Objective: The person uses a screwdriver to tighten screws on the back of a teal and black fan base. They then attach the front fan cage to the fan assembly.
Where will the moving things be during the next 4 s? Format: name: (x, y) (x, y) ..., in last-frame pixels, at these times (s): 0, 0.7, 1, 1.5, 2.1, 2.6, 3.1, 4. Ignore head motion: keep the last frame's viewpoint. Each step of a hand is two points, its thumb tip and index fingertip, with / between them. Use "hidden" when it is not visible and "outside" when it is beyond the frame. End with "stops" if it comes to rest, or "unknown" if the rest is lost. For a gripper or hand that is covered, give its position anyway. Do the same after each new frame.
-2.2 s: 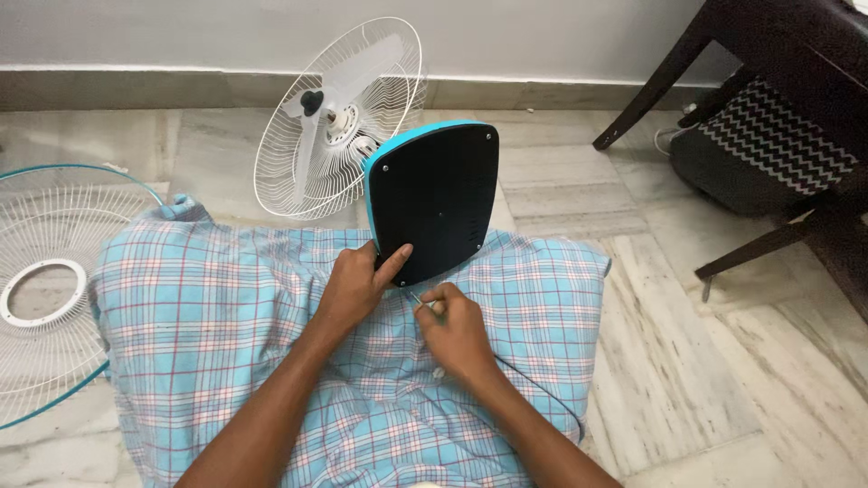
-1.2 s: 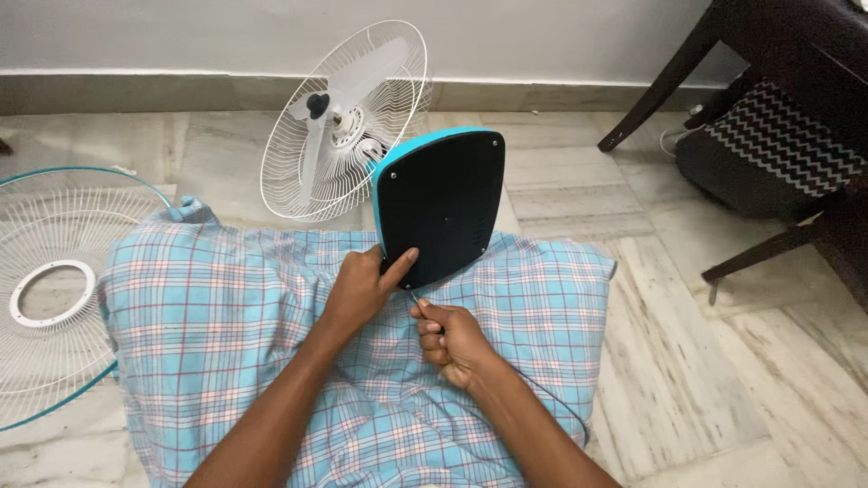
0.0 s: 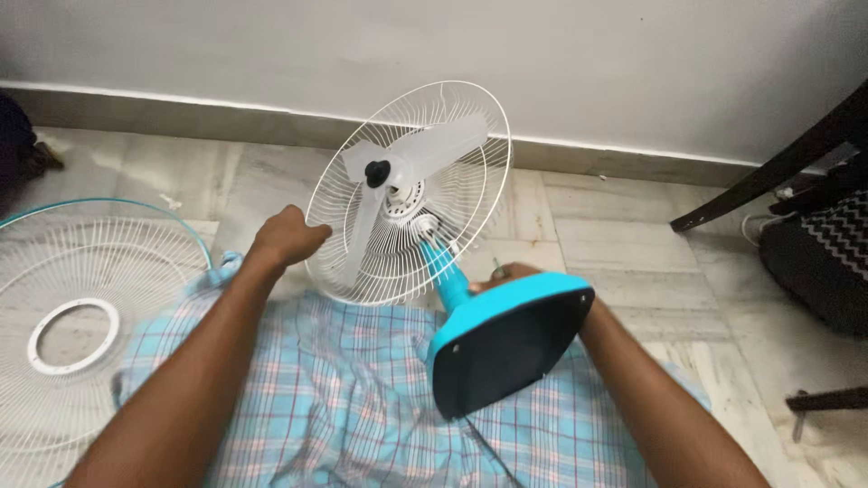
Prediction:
teal table fan: (437, 258) (453, 251) (458, 257) (464, 249) (485, 222) (492, 235) (514, 201) (490, 230)
green-handled screwdriver: (499, 274) (528, 266) (551, 265) (675, 283) (672, 201) (680, 228) (481, 208) (463, 214)
left hand: (329, 234)/(299, 228) (337, 218)/(298, 196) (307, 239)/(293, 231) (311, 244)/(291, 231) (327, 259)/(317, 264) (331, 239)/(316, 246) (486, 219)/(475, 217) (457, 213)/(456, 207)
right hand: (493, 270)/(491, 271) (498, 277)/(492, 278) (527, 261)/(519, 276) (631, 261)/(657, 280) (642, 219)/(648, 208) (671, 223)/(661, 242) (512, 180)/(483, 180) (499, 214)/(496, 216)

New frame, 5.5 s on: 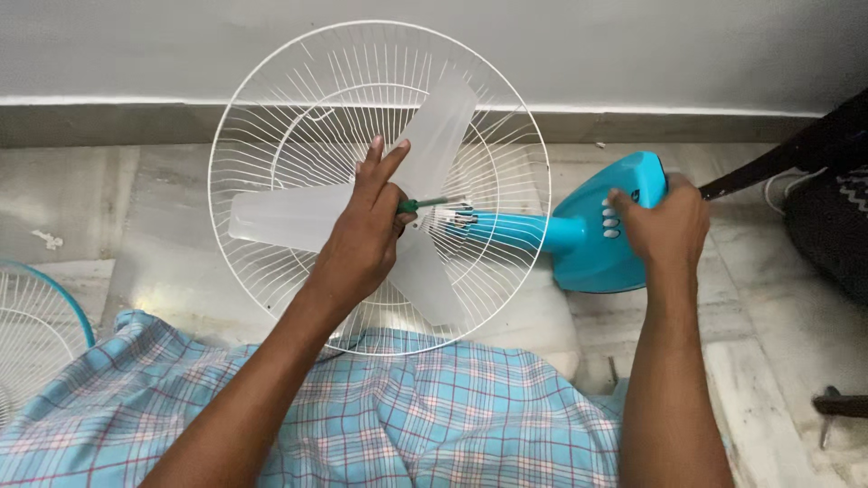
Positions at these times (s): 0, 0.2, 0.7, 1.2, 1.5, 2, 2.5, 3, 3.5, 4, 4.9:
green-handled screwdriver: (415, 205) (422, 197) (478, 254) (653, 293) (611, 302) (603, 302) (610, 307) (616, 311) stops
teal-rimmed front fan cage: (24, 346) (24, 346) (24, 346) (24, 346) (24, 346) (24, 346) (24, 346) (24, 346) outside outside (141, 152)
left hand: (405, 209)/(401, 213) (423, 206)/(406, 216) (492, 274)/(465, 263) (655, 310)/(637, 291) (608, 312)/(593, 301) (599, 316)/(584, 302) (607, 294)/(597, 265) outside outside outside outside
right hand: (615, 192)/(649, 188) (642, 149)/(664, 142) (500, 208)/(493, 228) (666, 272)/(661, 277) (614, 279)/(612, 299) (609, 276)/(610, 306) (715, 214)/(720, 209) (127, 291)/(87, 274) (137, 321)/(105, 320) (78, 198)/(29, 179) (354, 100)/(345, 89)

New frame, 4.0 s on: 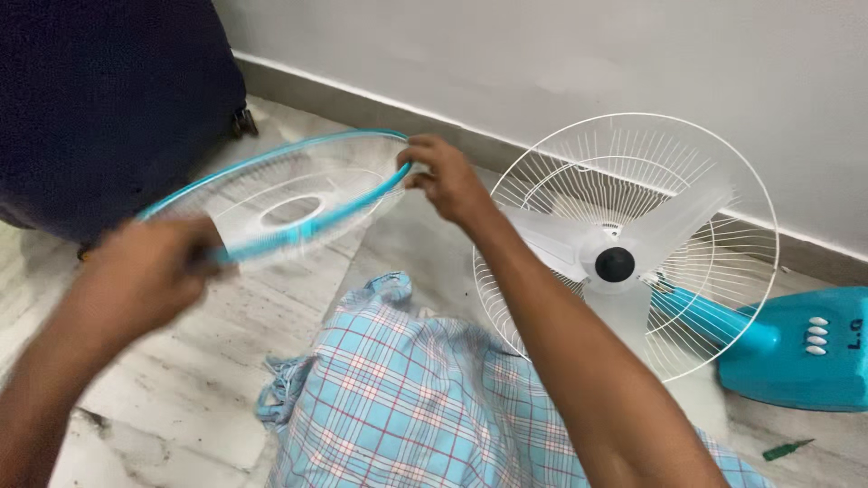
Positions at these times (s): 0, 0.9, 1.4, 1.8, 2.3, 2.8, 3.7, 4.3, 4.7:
teal-rimmed front fan cage: (289, 211) (511, 180) (674, 255) (654, 263) (643, 262) (634, 270) (630, 266) (632, 253) (634, 254)
left hand: (217, 272)/(213, 262) (289, 51)/(296, 71) (515, 127)/(510, 158) (526, 170)/(496, 182) (520, 173)/(491, 188) (516, 181)/(493, 195) (517, 183)/(490, 217) (516, 180)/(489, 204) (526, 186)/(481, 184)
right hand: (412, 185)/(398, 164) (692, 190)/(656, 173) (840, 272)/(812, 285) (805, 279)/(788, 282) (789, 275)/(769, 282) (777, 285)/(768, 288) (762, 295)/(731, 326) (778, 285)/(749, 304) (766, 291)/(773, 309)

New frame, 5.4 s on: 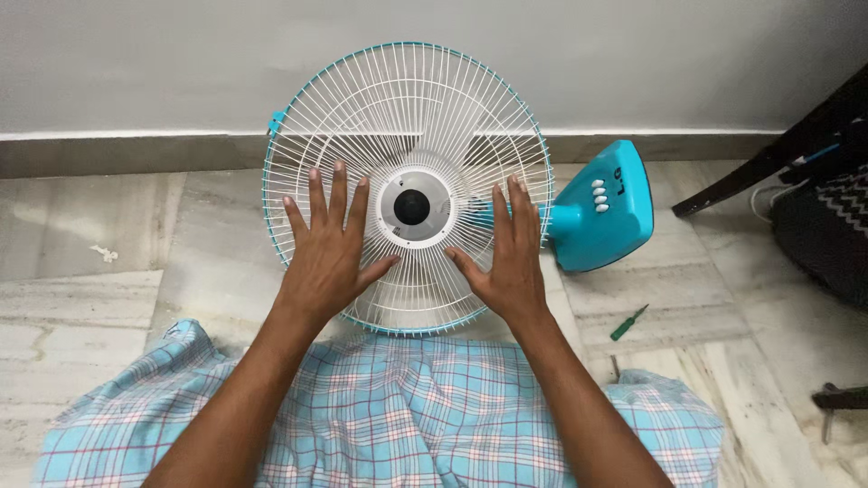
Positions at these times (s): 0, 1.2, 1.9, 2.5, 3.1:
left hand: (400, 263)/(362, 182) (415, 252)/(394, 184) (391, 250)/(377, 196) (334, 235)/(359, 214) (324, 243)/(357, 222)
right hand: (444, 253)/(497, 187) (478, 242)/(509, 186) (484, 239)/(528, 192) (548, 237)/(523, 207) (533, 245)/(506, 227)

